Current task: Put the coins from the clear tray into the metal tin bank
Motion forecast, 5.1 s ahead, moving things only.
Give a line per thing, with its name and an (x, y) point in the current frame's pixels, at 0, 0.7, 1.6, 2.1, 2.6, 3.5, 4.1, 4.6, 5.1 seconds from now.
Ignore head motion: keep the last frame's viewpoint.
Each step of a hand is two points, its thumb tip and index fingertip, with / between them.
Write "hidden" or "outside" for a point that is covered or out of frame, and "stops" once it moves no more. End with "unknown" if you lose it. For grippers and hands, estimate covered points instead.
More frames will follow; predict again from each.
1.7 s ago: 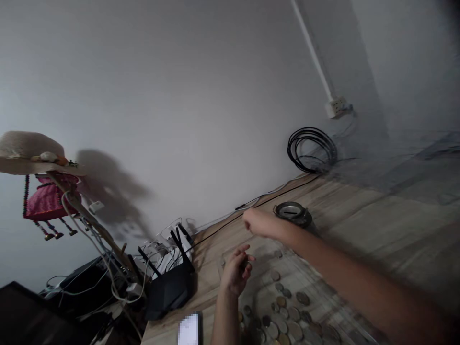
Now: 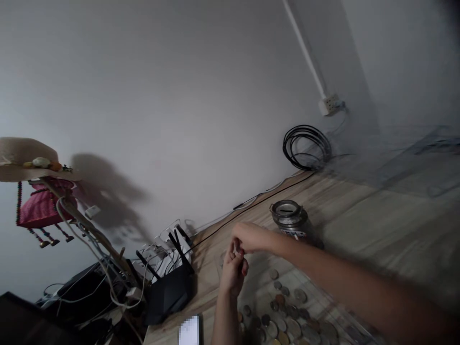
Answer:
left hand: (243, 251)/(240, 240) (237, 255)/(234, 247) (243, 261)/(238, 249) (240, 251)/(237, 246) (253, 262)/(247, 249) (232, 249)/(240, 249) (232, 246)/(244, 248) (234, 249)/(243, 249) (220, 246)/(238, 245)
right hand: (243, 247)/(239, 246) (270, 205)/(269, 203) (283, 201)/(282, 201) unknown

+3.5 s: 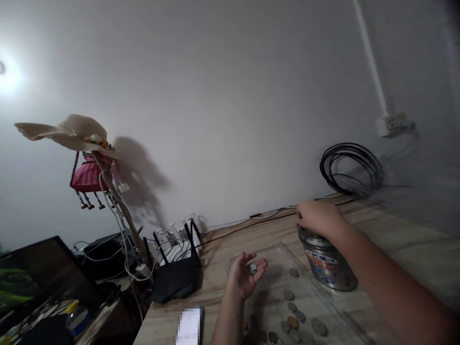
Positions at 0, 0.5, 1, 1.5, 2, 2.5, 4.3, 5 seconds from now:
left hand: (246, 253)/(255, 255) (247, 251)/(260, 256) (248, 254)/(258, 256) (235, 247)/(255, 251) (242, 250)/(260, 254) (259, 267)/(265, 266) unknown
right hand: (300, 221)/(300, 220) (260, 262)/(259, 263) (322, 226)/(321, 228) unknown

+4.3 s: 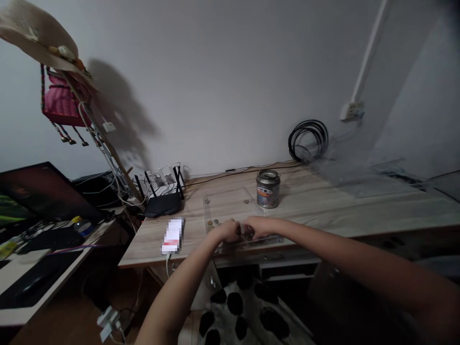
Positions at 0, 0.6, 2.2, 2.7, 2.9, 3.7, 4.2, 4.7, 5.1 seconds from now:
handful of coins: hidden hidden (202, 226) (205, 233) (207, 236) (207, 235) (216, 233) (220, 225) (219, 226)
right hand: (255, 241)/(248, 237) (267, 237)/(263, 238) (215, 223)/(214, 219) unknown

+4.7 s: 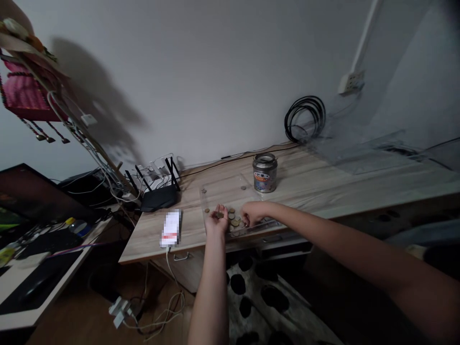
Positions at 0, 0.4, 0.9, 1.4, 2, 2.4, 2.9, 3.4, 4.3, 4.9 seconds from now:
handful of coins: (218, 215) (217, 215) (216, 216) (215, 215) (216, 215) (216, 215) (218, 214) (219, 212) (219, 212) (225, 187)
left hand: (215, 211)/(216, 205) (215, 210)/(215, 204) (213, 210)/(213, 208) (214, 210)/(213, 208) (214, 209)/(214, 207) (213, 209)/(214, 207) (216, 209)/(217, 206) (218, 208)/(217, 205) (218, 208)/(218, 205) (226, 182)/(229, 182)

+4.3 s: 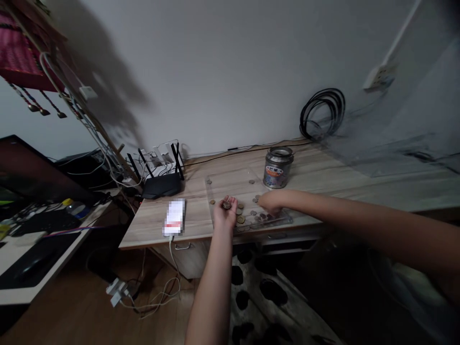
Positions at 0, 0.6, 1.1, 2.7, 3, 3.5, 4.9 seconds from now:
handful of coins: (226, 205) (234, 179) stops
left hand: (226, 201)/(226, 198) (235, 174)/(239, 174) (241, 172)/(239, 179) (237, 172)/(240, 176) stops
right hand: (262, 212)/(266, 209) (234, 173)/(234, 176) (237, 178)/(237, 176) (281, 145)/(279, 146) (272, 146)/(269, 146) unknown

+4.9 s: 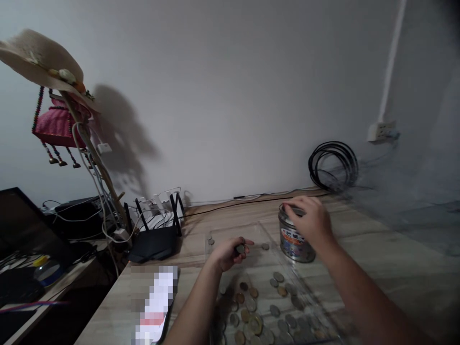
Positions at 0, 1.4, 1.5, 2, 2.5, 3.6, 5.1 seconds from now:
silver coin: hidden (248, 243) (248, 243) (262, 223) (297, 213) hidden hidden
right hand: (283, 208)/(280, 209) (292, 207)/(290, 204) (277, 213)/(273, 210) (268, 223)/(262, 221) (299, 205)/(294, 204) (277, 214)/(272, 213) (251, 241)/(245, 243)

